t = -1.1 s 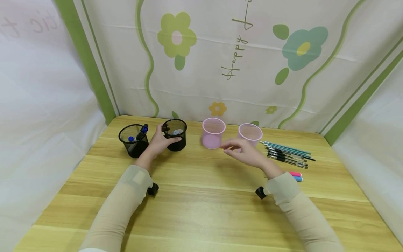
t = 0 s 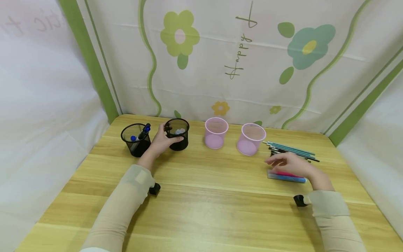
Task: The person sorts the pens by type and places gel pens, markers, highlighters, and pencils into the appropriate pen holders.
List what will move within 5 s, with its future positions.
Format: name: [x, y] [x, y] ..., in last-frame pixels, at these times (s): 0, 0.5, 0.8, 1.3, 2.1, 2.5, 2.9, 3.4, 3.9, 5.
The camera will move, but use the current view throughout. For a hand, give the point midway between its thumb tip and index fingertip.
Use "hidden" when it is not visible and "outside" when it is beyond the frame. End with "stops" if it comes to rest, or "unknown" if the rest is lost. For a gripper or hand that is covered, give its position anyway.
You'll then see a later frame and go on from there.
pink highlighter: [285, 174] [283, 173] [282, 172] [284, 171] [284, 167] [279, 169] [279, 168] [280, 167] [278, 162] [251, 151]
right hand: [270, 167] [278, 172] [279, 171] [282, 171] [284, 167] [277, 167] [276, 168] [278, 167] [276, 163] [249, 150]

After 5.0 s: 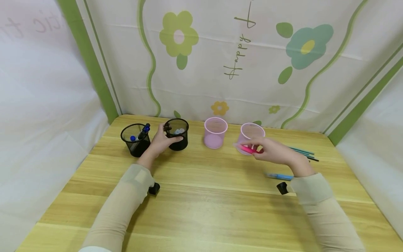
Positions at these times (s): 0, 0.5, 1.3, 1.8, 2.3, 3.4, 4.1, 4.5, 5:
pink highlighter: [249, 150] [228, 135] [215, 124] [204, 115] [189, 123] [183, 129] stops
right hand: [248, 150] [230, 137] [213, 118] [204, 114] [192, 121] [201, 123] [218, 141] [235, 151] [255, 160]

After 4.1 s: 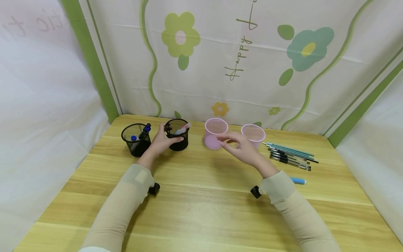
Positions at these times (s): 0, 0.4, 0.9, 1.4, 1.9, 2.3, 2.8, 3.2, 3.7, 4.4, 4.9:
blue highlighter: [297, 181] [297, 181] [297, 181] [297, 181] [297, 181] [285, 179] [285, 177] [284, 175] [283, 171] [269, 162] [257, 154]
right hand: [219, 142] [236, 152] [255, 161] [270, 167] [278, 175] [282, 179] [282, 179] [283, 177] [280, 171] [270, 163] [256, 155]

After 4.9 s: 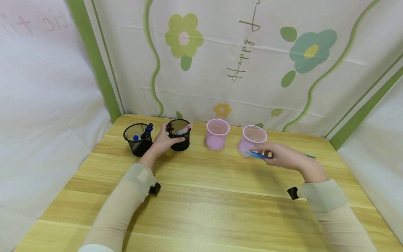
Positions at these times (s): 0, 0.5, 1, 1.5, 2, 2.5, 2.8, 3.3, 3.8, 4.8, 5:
blue highlighter: [259, 155] [241, 145] [223, 131] [213, 122] [205, 113] [197, 113] [189, 120] [188, 128] stops
right hand: [258, 156] [240, 147] [224, 132] [212, 117] [205, 110] [198, 113] [192, 117] [192, 118] [197, 119] [218, 118] [224, 121]

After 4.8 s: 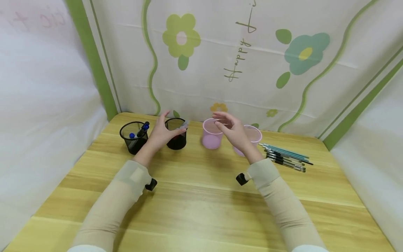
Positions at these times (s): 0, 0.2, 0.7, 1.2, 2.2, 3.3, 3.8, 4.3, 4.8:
left hand: [176, 118] [180, 113] [199, 117] [213, 126] [210, 129] stops
right hand: [215, 118] [220, 120] [245, 123] [270, 128] [279, 157] [283, 163] [282, 163] [283, 162] [285, 158]

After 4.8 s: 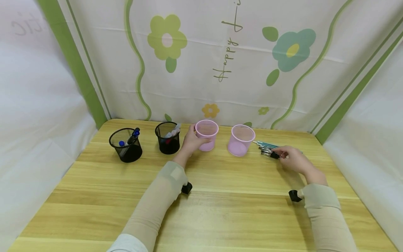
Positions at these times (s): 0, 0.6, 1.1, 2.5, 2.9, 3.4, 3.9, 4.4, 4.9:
black gel pen: [278, 157] [279, 145] [268, 135] [221, 124] [211, 134] stops
right hand: [279, 155] [278, 140] [268, 129] [224, 124] [219, 125] [223, 121] [227, 120] [246, 119] [266, 124]

